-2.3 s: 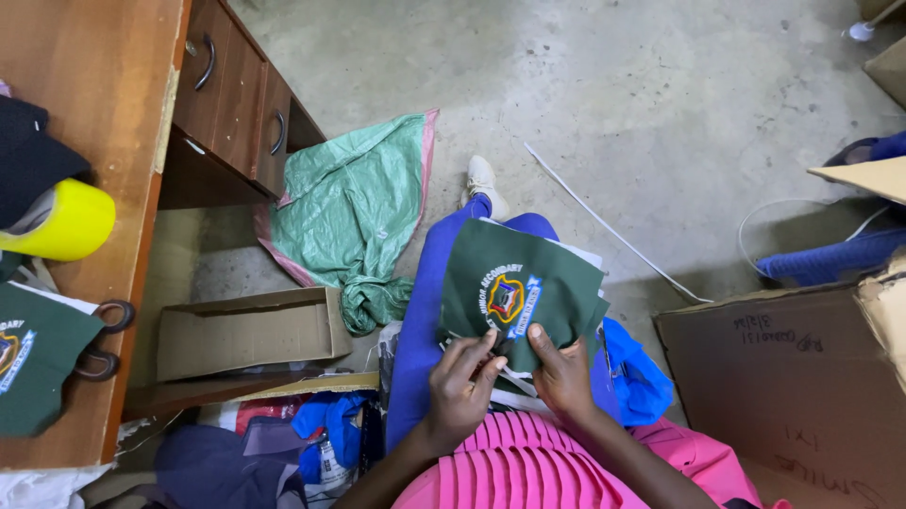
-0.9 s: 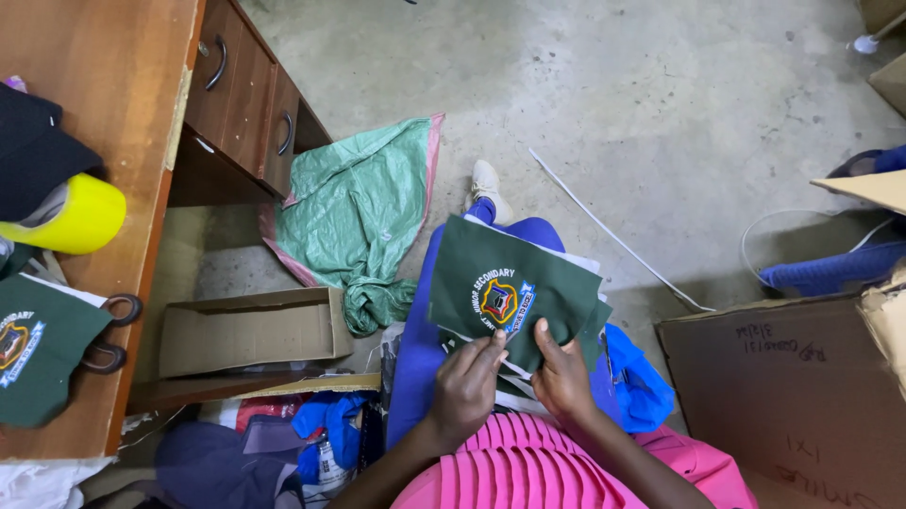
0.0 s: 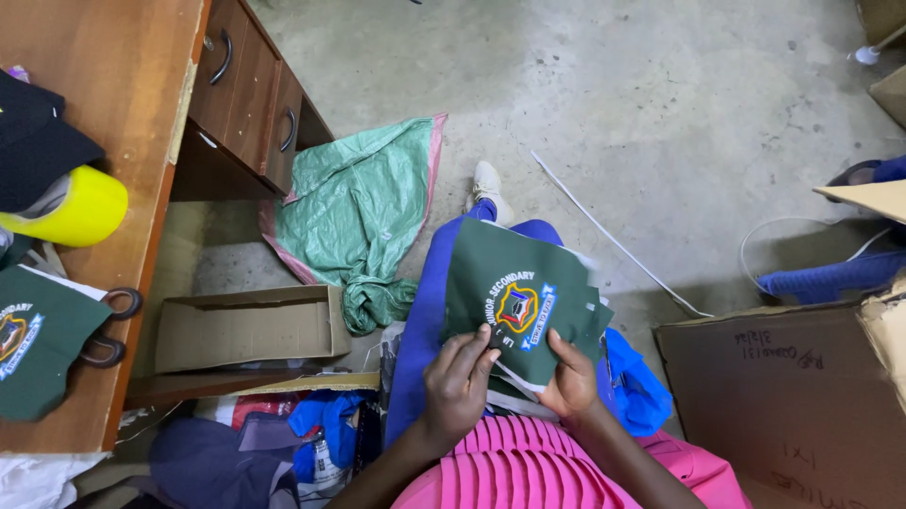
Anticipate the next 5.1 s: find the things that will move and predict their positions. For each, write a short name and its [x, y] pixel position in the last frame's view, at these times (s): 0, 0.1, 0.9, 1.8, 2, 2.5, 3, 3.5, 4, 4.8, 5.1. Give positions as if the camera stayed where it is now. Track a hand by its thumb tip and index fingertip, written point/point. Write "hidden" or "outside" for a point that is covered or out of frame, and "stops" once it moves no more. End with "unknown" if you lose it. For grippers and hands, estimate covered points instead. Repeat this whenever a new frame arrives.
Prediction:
green fabric piece with embroidered school crest: [518, 300] [529, 305] [530, 311] [532, 311] [531, 311] [532, 313] [532, 313] [530, 313] [531, 313] [540, 326] [537, 324]
right hand: [550, 333]/[518, 317] [545, 340]/[528, 314] [548, 353]/[522, 326] [546, 348]/[528, 318] [542, 348]/[524, 324] [535, 356]/[521, 330] [536, 357]/[521, 330] [536, 356]/[520, 337] [539, 356]/[521, 329] [526, 384]/[517, 342] [524, 380]/[516, 339]

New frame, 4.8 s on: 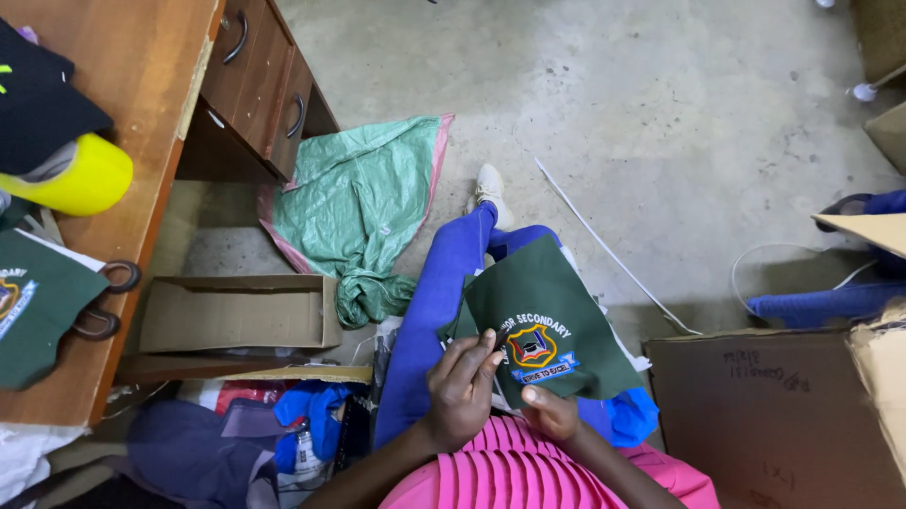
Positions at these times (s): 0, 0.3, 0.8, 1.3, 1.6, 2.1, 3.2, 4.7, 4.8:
green fabric piece with embroidered school crest: [544, 328] [540, 326] [542, 331] [543, 340] [541, 313] [541, 305] [531, 314] [527, 329] [527, 329]
small dark thread snips: [495, 346] [491, 346] [492, 346] [495, 345] [474, 340] [477, 333] stops
left hand: [495, 353]/[493, 336] [491, 350]/[493, 337] [492, 354]/[489, 336] [497, 352]/[495, 337] [486, 343]/[478, 318] [484, 341]/[489, 323] [479, 338]/[488, 328] [472, 342]/[478, 324] [472, 343]/[478, 325]
right hand: [526, 385]/[519, 342] [524, 381]/[518, 340] [519, 388]/[506, 371] [510, 384]/[506, 350] [532, 367]/[518, 334] [550, 347]/[531, 324] [544, 346]/[524, 327] [545, 367]/[529, 335] [546, 367]/[529, 335]

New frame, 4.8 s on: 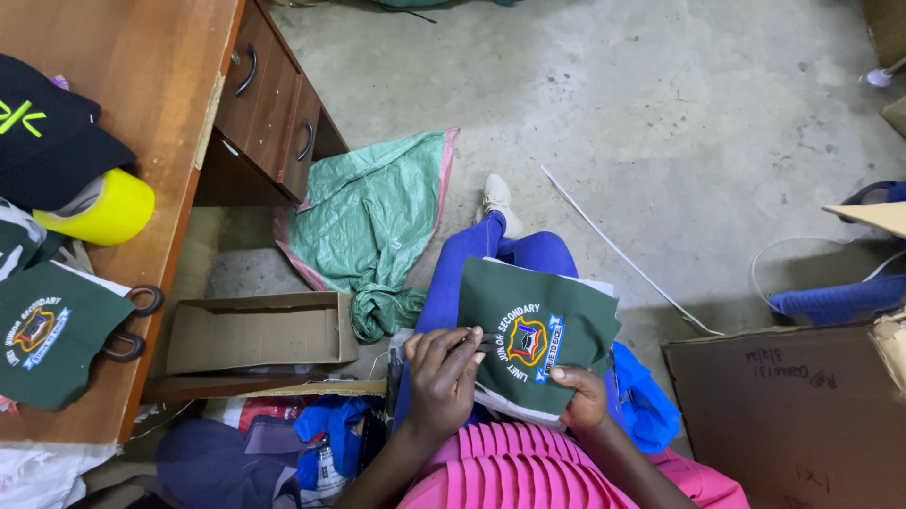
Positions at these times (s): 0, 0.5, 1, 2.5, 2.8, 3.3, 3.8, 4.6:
green fabric piece with embroidered school crest: [535, 335] [536, 337] [534, 338] [533, 342] [530, 340] [528, 318] stops
small dark thread snips: [484, 342] [482, 344] [477, 341] [499, 354] [496, 355] [503, 347] stops
left hand: [476, 350]/[481, 333] [483, 350]/[484, 333] [473, 345]/[475, 330] [494, 362]/[500, 345] [493, 363]/[497, 343] [503, 356]/[504, 333] stops
right hand: [555, 372]/[537, 341] [544, 377]/[526, 344] [546, 376]/[529, 352] [547, 366]/[530, 337] [589, 331]/[546, 325] [545, 337]/[542, 312] [553, 332]/[552, 301] [553, 334]/[551, 304]

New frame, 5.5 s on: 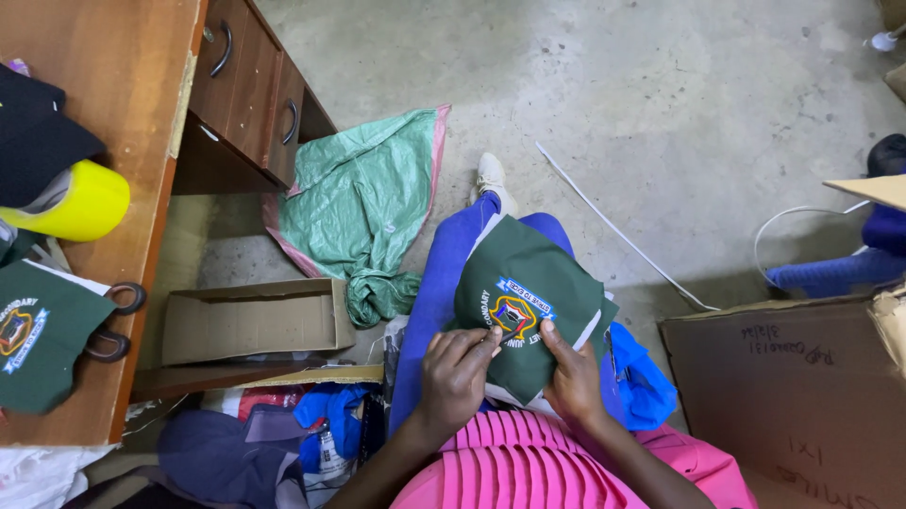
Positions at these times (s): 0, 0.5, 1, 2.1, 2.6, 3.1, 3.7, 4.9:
small dark thread snips: [498, 341] [496, 339] [487, 340] [492, 345] [488, 342] [488, 341] [489, 340] [474, 335]
left hand: [494, 345]/[502, 332] [492, 346]/[497, 327] [486, 344]/[488, 329] [493, 352]/[494, 332] [484, 349]/[486, 332] [485, 349]/[484, 329] [485, 347]/[489, 326] [471, 341]/[478, 321]
right hand: [545, 322]/[544, 292] [540, 326]/[538, 298] [541, 328]/[535, 300] [536, 330]/[524, 307] [532, 334]/[530, 302] stops

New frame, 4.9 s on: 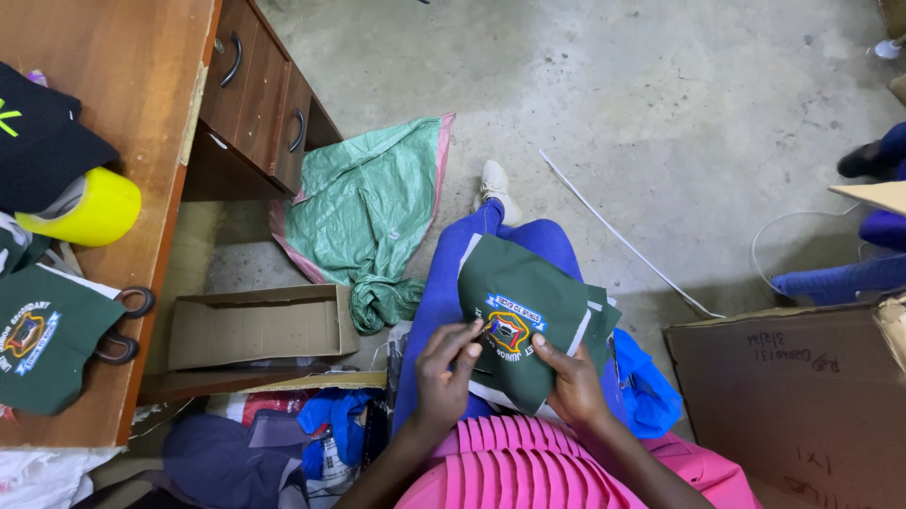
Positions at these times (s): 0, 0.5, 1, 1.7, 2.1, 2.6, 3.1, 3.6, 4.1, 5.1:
right hand: [533, 338]/[533, 304] [535, 343]/[527, 316] [535, 344]/[532, 312] [534, 341]/[527, 312] [529, 340]/[522, 309] [528, 336]/[520, 309] [526, 340]/[515, 312] [526, 344]/[516, 310] [529, 341]/[517, 312] [530, 345]/[519, 318]

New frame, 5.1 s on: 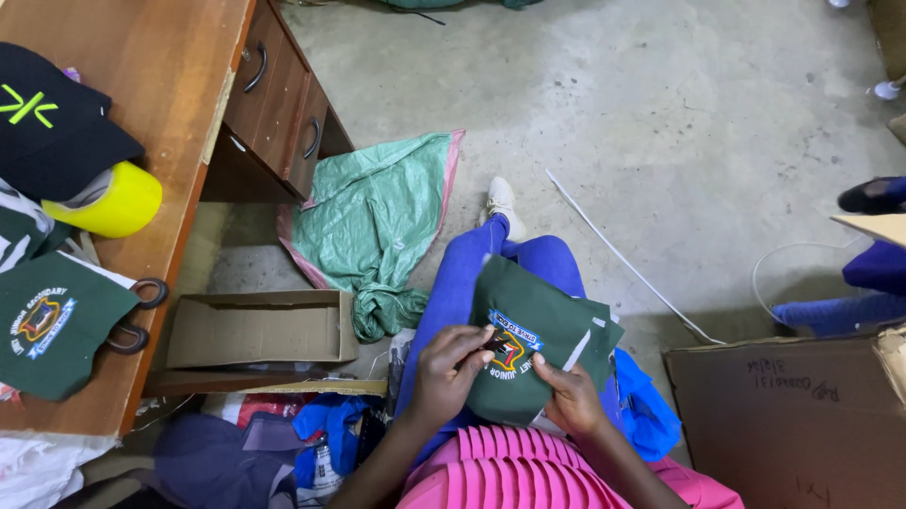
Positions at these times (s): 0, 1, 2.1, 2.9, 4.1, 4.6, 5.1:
green fabric piece with embroidered school crest: [524, 336] [519, 340] [525, 341] [522, 343] [508, 362] [506, 357] [512, 353]
small dark thread snips: [490, 344] [482, 346] [484, 346] [485, 347] [458, 357] [480, 362] [509, 360]
left hand: [489, 352]/[490, 330] [480, 350]/[479, 330] [485, 352]/[485, 333] [483, 354]/[485, 332] [474, 350]/[456, 352] [507, 361]/[488, 321] [512, 370]/[511, 347]
right hand: [536, 357]/[525, 330] [534, 361]/[521, 333] [542, 361]/[525, 335] [542, 362]/[525, 336] [524, 372]/[551, 296] [526, 343]/[528, 340] [530, 344]/[521, 336]

